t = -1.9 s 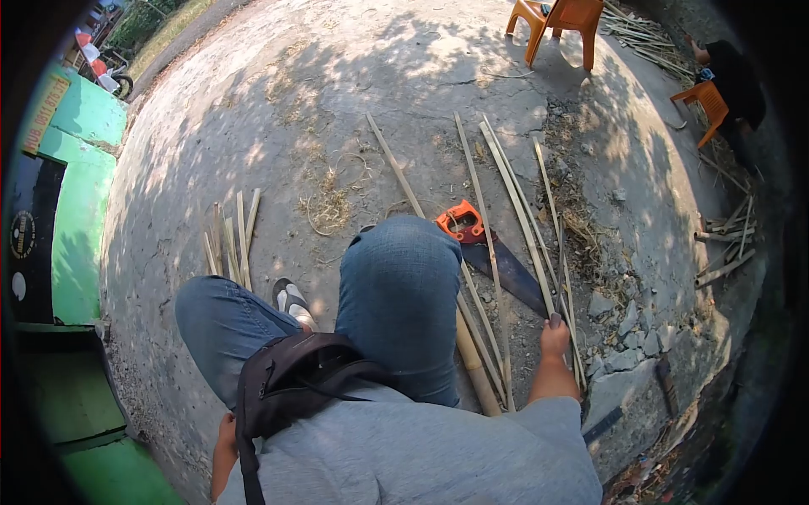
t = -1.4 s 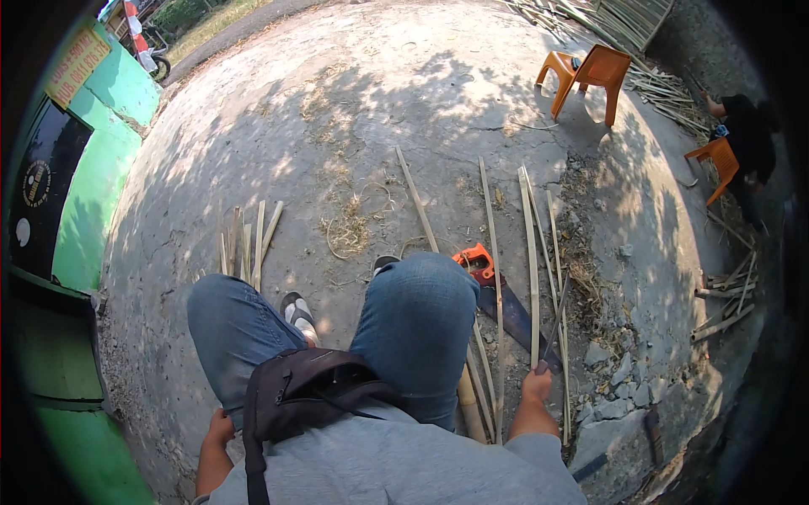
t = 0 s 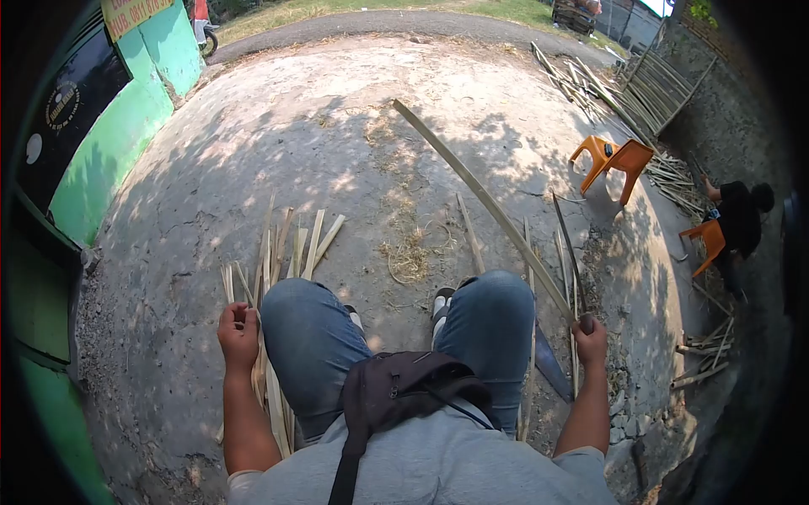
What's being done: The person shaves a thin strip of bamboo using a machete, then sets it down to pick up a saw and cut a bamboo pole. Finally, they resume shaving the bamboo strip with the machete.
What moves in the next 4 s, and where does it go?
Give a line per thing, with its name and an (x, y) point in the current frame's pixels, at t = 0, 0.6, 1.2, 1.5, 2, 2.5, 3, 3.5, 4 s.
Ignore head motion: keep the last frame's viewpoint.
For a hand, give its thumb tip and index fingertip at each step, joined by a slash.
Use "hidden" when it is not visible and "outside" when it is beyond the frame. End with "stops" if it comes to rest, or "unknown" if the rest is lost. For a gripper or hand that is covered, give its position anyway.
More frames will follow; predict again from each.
machete: (574, 263) (456, 218) (310, 218) (308, 284) (305, 282) (308, 275) (303, 278) (301, 274) (308, 255)
long thin bamboo strip: (496, 212) (367, 316) (332, 231) (335, 265) (341, 262) (342, 256) (338, 257) (339, 252) (342, 248)
left hand: (253, 311)/(244, 307) (217, 318)/(200, 304) (280, 368)/(268, 378) (291, 371)/(277, 379) (286, 362)/(275, 380) (279, 360)/(277, 379) (281, 360)/(278, 377) (283, 361)/(277, 375) (286, 364)/(277, 378)
right hand: (574, 324)/(581, 325) (553, 285)/(565, 269) (417, 247)/(435, 241) (390, 276)/(395, 271) (387, 272)/(396, 268) (389, 268)/(400, 267) (390, 271)/(394, 269) (388, 273)/(392, 270) (394, 266)/(398, 264)

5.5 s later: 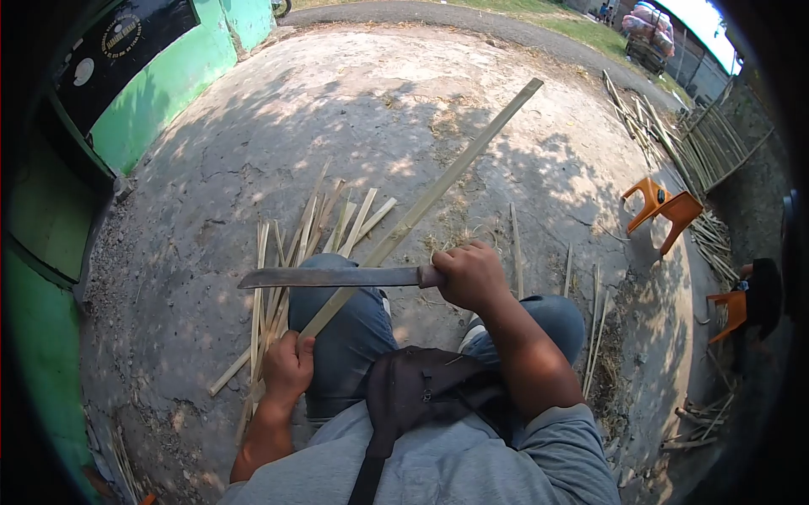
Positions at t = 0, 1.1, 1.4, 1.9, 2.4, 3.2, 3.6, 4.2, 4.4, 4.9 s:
machete: (349, 278) (373, 217) (363, 233) (350, 266) (357, 242) (351, 274) (369, 219) (382, 203) (350, 253) (384, 199)
long thin bamboo strip: (403, 226) (404, 216) (400, 217) (404, 218) (406, 217) (407, 219) (409, 215) (409, 211) (408, 209) (407, 203)
right hand: (438, 271)/(445, 270) (451, 256)/(464, 256) (450, 253)/(460, 253) (442, 268)/(448, 266) (445, 266)/(450, 264) (438, 268)/(447, 266) (450, 258)/(460, 257) (459, 245)/(468, 246) (443, 268)/(449, 266) (460, 247)/(469, 248)

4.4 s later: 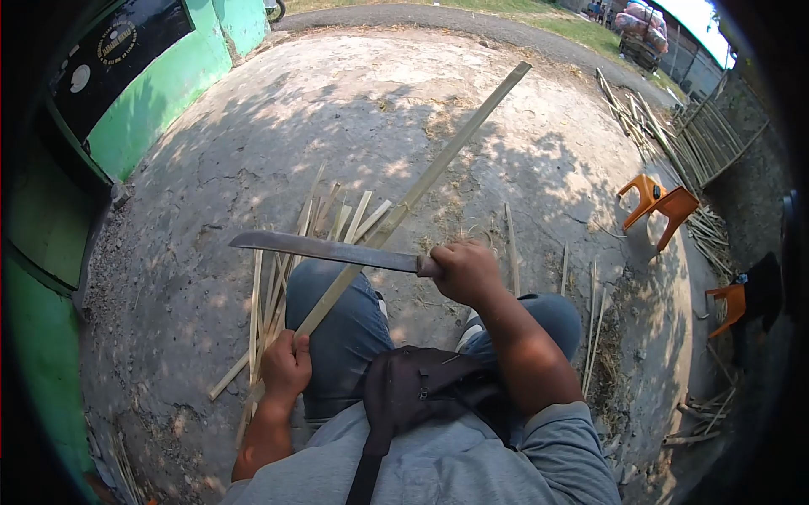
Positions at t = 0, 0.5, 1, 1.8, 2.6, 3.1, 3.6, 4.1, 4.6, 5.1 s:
machete: (344, 254) (377, 200) (348, 246) (380, 192) (389, 194) (365, 212) (341, 286) (397, 190) (361, 224) (349, 254)
long thin bamboo strip: (401, 210) (400, 204) (395, 201) (407, 198) (407, 199) (404, 195) (415, 192) (419, 194) (417, 184) (421, 180)
right hand: (437, 267)/(442, 265) (453, 246)/(462, 246) (440, 249)/(450, 248) (455, 231)/(465, 236) (458, 242)/(465, 245) (450, 237)/(462, 240) (428, 280)/(431, 276) (462, 241)/(471, 242) (454, 242)/(461, 242) (440, 266)/(446, 263)

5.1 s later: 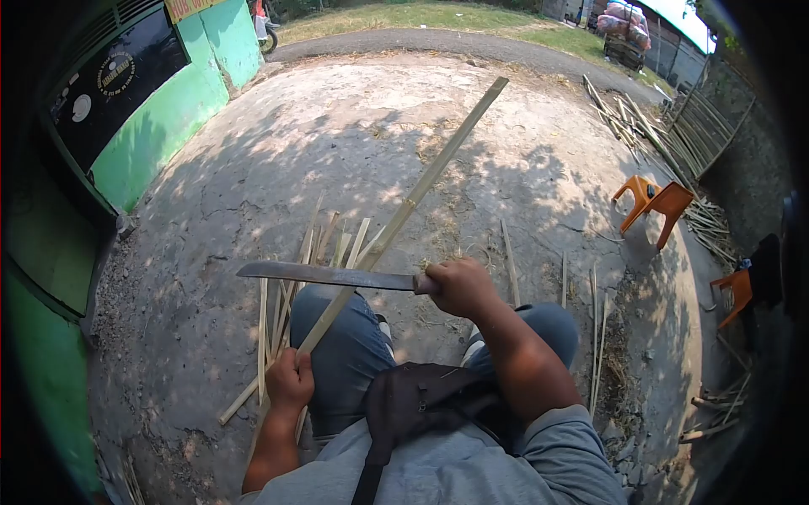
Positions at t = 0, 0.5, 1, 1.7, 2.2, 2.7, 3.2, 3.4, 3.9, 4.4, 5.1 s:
machete: (346, 278) (398, 204) (342, 316) (352, 261) (397, 199) (343, 290) (388, 204) (354, 261) (381, 224) (349, 287) (352, 270)
right hand: (432, 284)/(437, 281) (456, 247)/(466, 253) (424, 298)/(425, 294) (436, 279)/(441, 276) (457, 248)/(464, 250) (429, 288)/(430, 283) (448, 255)/(457, 258) (434, 279)/(441, 276) (452, 256)/(460, 258) (432, 282)/(437, 279) (433, 282)/(439, 279)

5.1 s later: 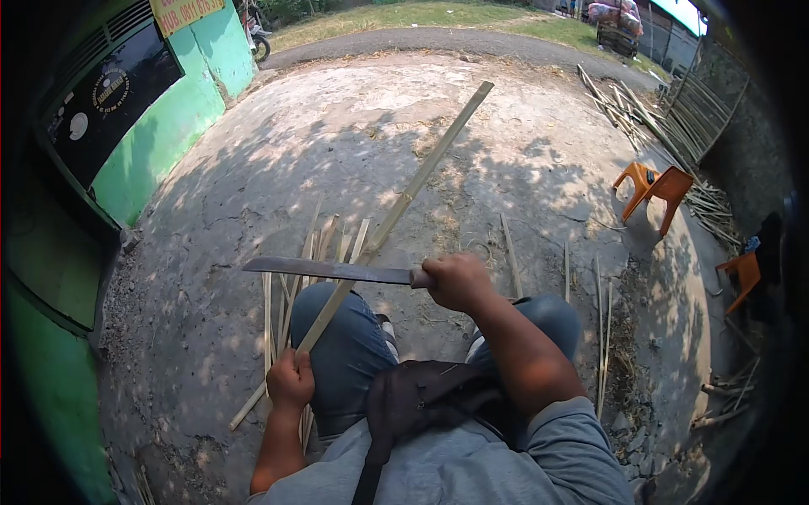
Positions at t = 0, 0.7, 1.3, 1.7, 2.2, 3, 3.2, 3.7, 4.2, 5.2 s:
machete: (346, 271) (358, 240) (375, 223) (357, 246) (356, 259) (349, 255) (349, 259) (345, 281) (347, 268) (352, 257)
right hand: (428, 279)/(434, 276) (431, 269)/(438, 266) (447, 254)/(453, 252) (434, 269)/(440, 266) (435, 267)/(440, 266) (426, 275)/(433, 272) (425, 278)/(433, 274) (428, 278)/(432, 274) (427, 279)/(434, 276) (433, 267)/(443, 265)

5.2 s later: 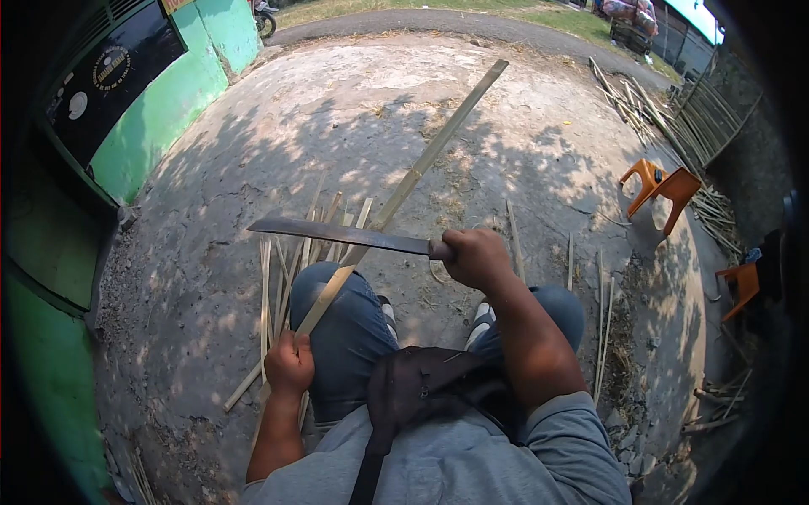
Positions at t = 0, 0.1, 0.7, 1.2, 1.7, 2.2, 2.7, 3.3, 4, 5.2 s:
machete: (358, 237) (366, 226) (350, 256) (354, 240) (351, 254) (350, 255) (352, 238) (357, 224) (354, 246) (347, 261)
right hand: (442, 251)/(452, 250) (447, 249)/(454, 248) (439, 261)/(444, 258) (440, 261)/(445, 257) (432, 263)/(441, 259) (434, 265)/(439, 259) (438, 260)/(442, 255) (443, 255)/(448, 251) (445, 259)/(448, 254) (431, 269)/(437, 265)

